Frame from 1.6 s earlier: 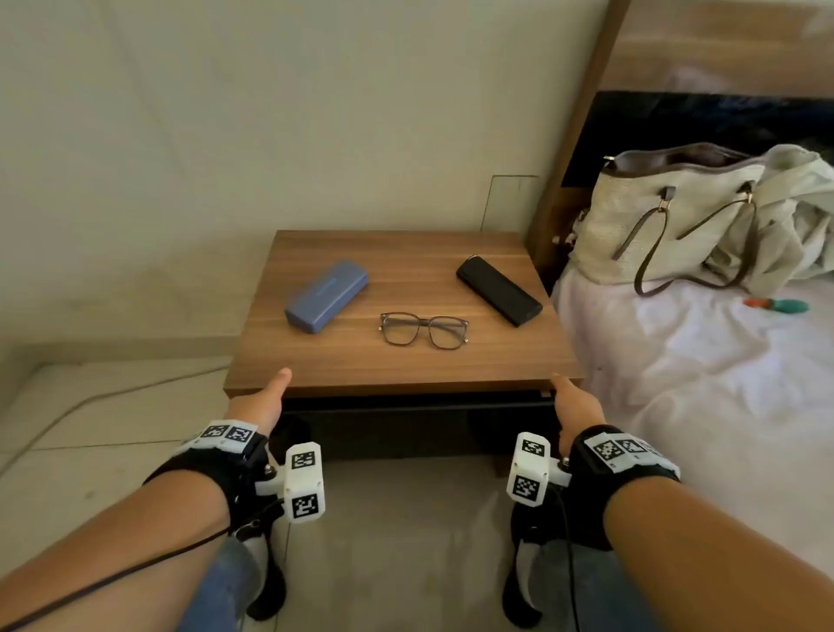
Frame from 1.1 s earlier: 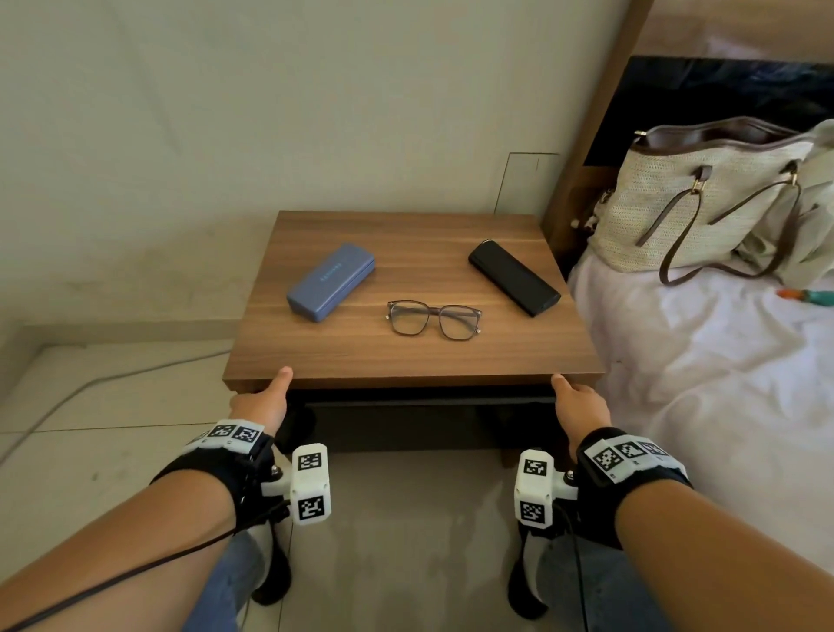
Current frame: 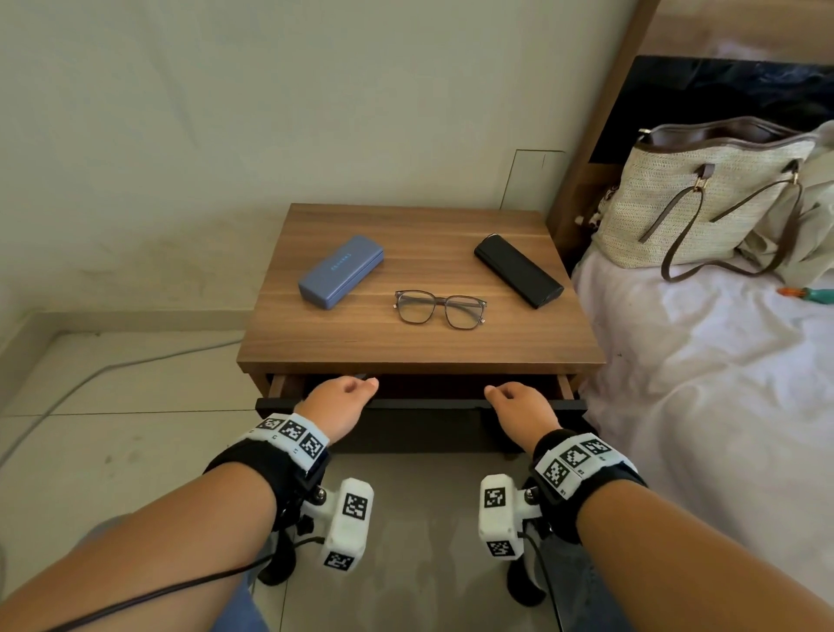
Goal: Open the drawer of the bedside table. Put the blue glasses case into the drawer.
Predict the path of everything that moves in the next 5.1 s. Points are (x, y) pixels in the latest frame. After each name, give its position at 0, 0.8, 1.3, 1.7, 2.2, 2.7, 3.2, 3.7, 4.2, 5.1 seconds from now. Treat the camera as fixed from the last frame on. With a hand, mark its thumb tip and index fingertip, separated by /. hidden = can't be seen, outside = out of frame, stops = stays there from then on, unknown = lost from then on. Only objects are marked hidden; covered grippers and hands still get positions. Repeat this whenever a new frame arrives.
wooden drawer with black front: (424, 412) (425, 442) (428, 459) (427, 459) (430, 464) (421, 463) stops
blue glasses case: (341, 271) (341, 271) (341, 271) (341, 271) (341, 271) (341, 271) (341, 271) (346, 265) (346, 264) (439, 356)
left hand: (372, 377)/(371, 391) (370, 429)/(372, 449) (373, 463)/(371, 492) (372, 472)/(369, 500) (371, 476)/(367, 500) (363, 381)/(355, 392) (353, 311)/(314, 286) (348, 299)/(304, 272) (345, 300)/(322, 285) (412, 394)/(405, 341)
right hand: (487, 385)/(488, 399) (497, 430)/(495, 447) (507, 462)/(502, 479) (508, 468)/(503, 484) (506, 476)/(509, 485) (488, 404)/(483, 414) (447, 319)/(440, 326) (425, 306)/(418, 315) (428, 306)/(421, 314) (487, 331)/(487, 343)

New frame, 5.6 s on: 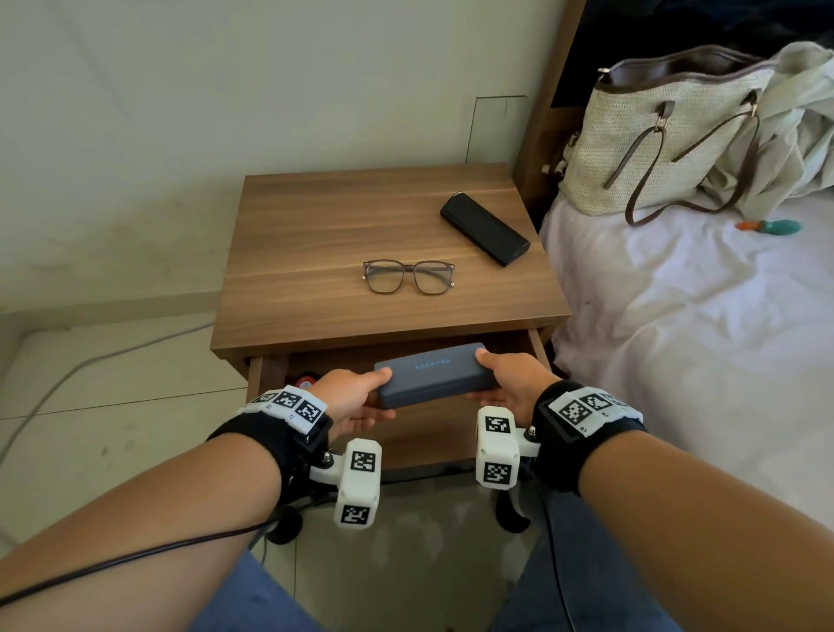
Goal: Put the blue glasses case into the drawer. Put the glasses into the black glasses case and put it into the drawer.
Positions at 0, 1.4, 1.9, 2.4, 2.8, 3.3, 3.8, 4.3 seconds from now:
left hand: (391, 369)/(386, 383) (402, 365)/(397, 367) (403, 364)/(400, 375) (403, 363)/(395, 376) (417, 347)/(427, 361) (435, 265)/(440, 276) (445, 215)/(445, 222) (445, 216)/(445, 219)
right hand: (474, 353)/(480, 364) (486, 363)/(495, 353) (477, 364)/(485, 360) (466, 351)/(475, 366) (464, 341)/(461, 352) (492, 265)/(487, 264) (485, 245)/(519, 214) (479, 254)/(510, 238)

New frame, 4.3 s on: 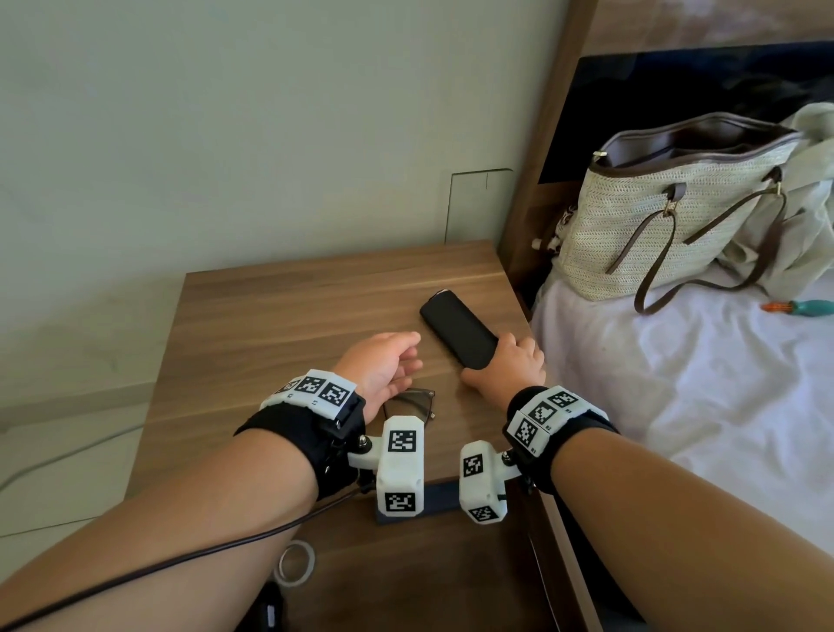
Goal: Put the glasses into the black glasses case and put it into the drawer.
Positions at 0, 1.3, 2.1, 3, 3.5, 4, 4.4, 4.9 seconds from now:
black glasses case: (463, 331) (351, 476) (298, 452) (263, 431) (262, 434) (321, 447) (343, 475) (341, 501)
thin-framed glasses: (408, 403) (408, 403) (408, 403) (366, 407) (375, 384) (321, 443) (322, 526) (320, 544)
left hand: (419, 337)/(419, 339) (343, 474)/(360, 478) (247, 453)/(266, 443) (212, 431)/(241, 424) (213, 439)/(240, 426) (285, 461)/(312, 437) (316, 504)/(349, 478) (297, 522)/(331, 511)
right hand: (465, 370)/(501, 342) (351, 557)/(354, 525) (362, 446)/(357, 452) (375, 396)/(374, 390) (386, 379)/(383, 379) (333, 426)/(337, 429) (328, 515)/(335, 514) (372, 477)/(375, 474)

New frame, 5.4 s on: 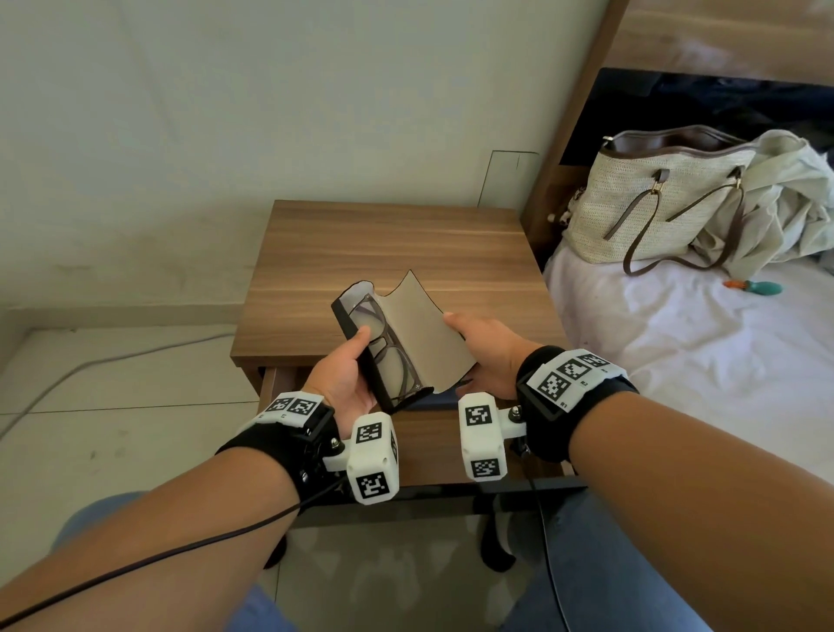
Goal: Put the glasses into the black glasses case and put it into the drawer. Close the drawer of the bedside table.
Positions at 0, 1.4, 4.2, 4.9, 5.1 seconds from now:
black glasses case: (399, 344) (398, 348) (450, 418) (449, 461) (449, 461)
left hand: (371, 327)/(394, 334) (396, 343)/(410, 346) (408, 400)/(406, 420) (404, 434)/(410, 459) (396, 448)/(406, 478)
right hand: (443, 315)/(433, 339) (398, 375)/(411, 332) (490, 404)/(493, 401) (468, 430)/(465, 448) (462, 448)/(454, 475)

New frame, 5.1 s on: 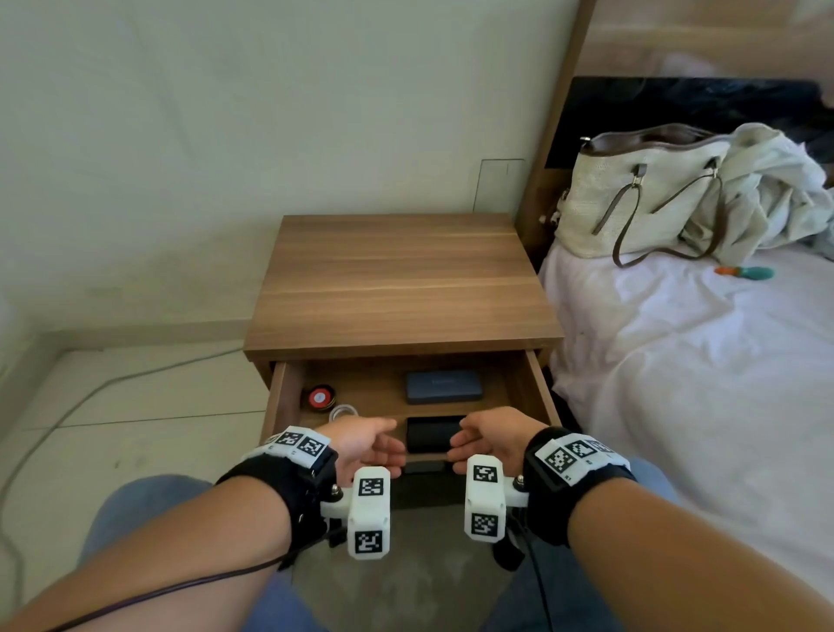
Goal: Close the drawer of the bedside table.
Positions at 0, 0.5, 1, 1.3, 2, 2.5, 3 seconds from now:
wooden drawer with black front: (410, 427) (414, 430) (411, 418) (411, 410) (410, 390) (410, 382) (411, 377)
left hand: (395, 424)/(405, 453) (388, 451)/(392, 489) (386, 422)/(392, 457) (383, 395)/(393, 428) (371, 359)/(382, 388) (369, 343)/(383, 369) (371, 337)/(382, 357)
right hand: (458, 425)/(451, 449) (462, 447)/(454, 480) (465, 415)/(453, 454) (464, 396)/(455, 429) (461, 355)/(451, 386) (456, 337)/(448, 368) (454, 335)/(442, 358)

